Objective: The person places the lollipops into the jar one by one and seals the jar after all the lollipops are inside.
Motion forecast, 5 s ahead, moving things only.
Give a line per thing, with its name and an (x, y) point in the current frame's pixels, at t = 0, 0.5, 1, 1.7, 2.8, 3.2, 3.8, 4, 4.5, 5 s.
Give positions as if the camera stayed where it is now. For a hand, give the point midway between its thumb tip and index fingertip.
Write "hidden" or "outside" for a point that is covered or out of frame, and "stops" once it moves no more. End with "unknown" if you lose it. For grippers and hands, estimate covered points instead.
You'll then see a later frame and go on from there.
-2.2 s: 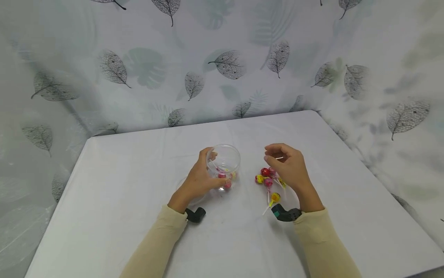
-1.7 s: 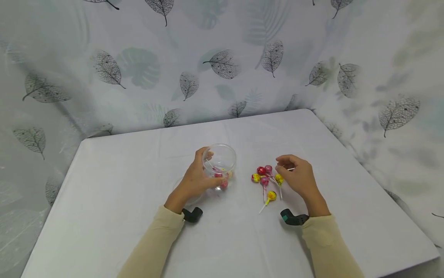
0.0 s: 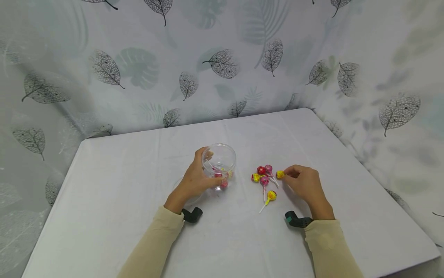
yellow lollipop: (282, 175) (282, 173) (281, 171) (279, 166) (270, 152) (265, 149) (252, 145) (247, 145) (235, 151) (229, 157)
right hand: (287, 176) (287, 172) (287, 170) (285, 165) (277, 150) (272, 147) (259, 143) (254, 144) (242, 150) (234, 156)

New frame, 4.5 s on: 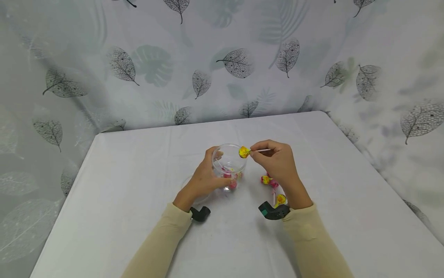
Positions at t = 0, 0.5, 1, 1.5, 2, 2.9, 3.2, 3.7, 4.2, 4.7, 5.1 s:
yellow lollipop: (246, 152) (240, 158) (235, 175) stops
right hand: (254, 151) (246, 157) (247, 153) (263, 153) (285, 167) (286, 172) (287, 173) (292, 171) (292, 172) (292, 170) (291, 167)

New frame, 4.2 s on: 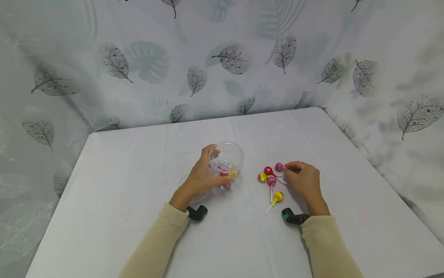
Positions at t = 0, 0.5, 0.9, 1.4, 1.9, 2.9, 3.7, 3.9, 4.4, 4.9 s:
pink lollipop: (282, 168) (283, 166) (282, 163) (281, 162) (280, 162) (277, 155) (272, 146) (268, 144) (261, 143) (248, 146)
right hand: (289, 169) (289, 167) (288, 164) (288, 163) (287, 162) (284, 155) (280, 147) (277, 145) (269, 143) (256, 146)

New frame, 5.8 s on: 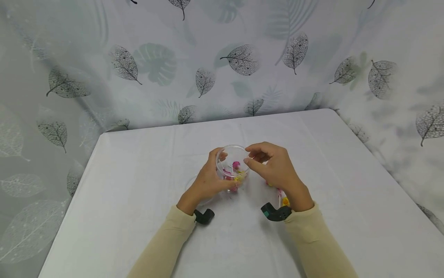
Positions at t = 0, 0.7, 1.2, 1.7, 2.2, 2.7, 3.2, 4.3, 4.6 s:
red lollipop: (277, 175) (277, 175) (277, 175) (278, 175) (280, 172) (281, 170) (279, 168) (278, 163) (277, 162)
right hand: (248, 156) (275, 156) (284, 171) (284, 176) (286, 173) (287, 172) (286, 169) (284, 163) (284, 164)

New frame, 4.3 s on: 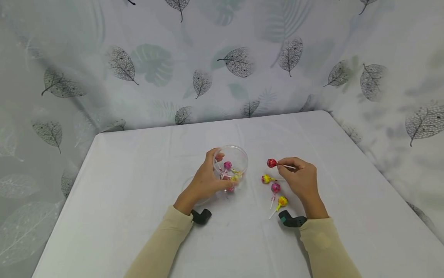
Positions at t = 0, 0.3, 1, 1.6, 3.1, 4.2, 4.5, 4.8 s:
red lollipop: (274, 163) (273, 162) (272, 157) (266, 149) (242, 159) (234, 166) stops
right hand: (280, 163) (280, 163) (280, 158) (275, 151) (248, 158) (254, 153) (271, 152) (279, 161)

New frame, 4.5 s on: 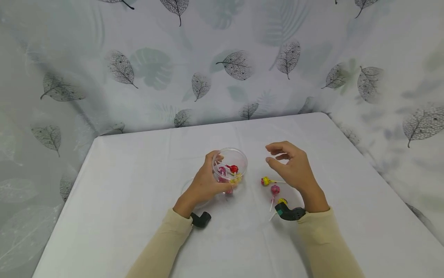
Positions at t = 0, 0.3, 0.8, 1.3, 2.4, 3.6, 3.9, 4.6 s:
yellow lollipop with red top: (267, 181) (267, 181) (267, 181) (268, 182) (269, 178) (269, 174) stops
right hand: (270, 154) (278, 163) (279, 180) (277, 183) (278, 178) (278, 173) stops

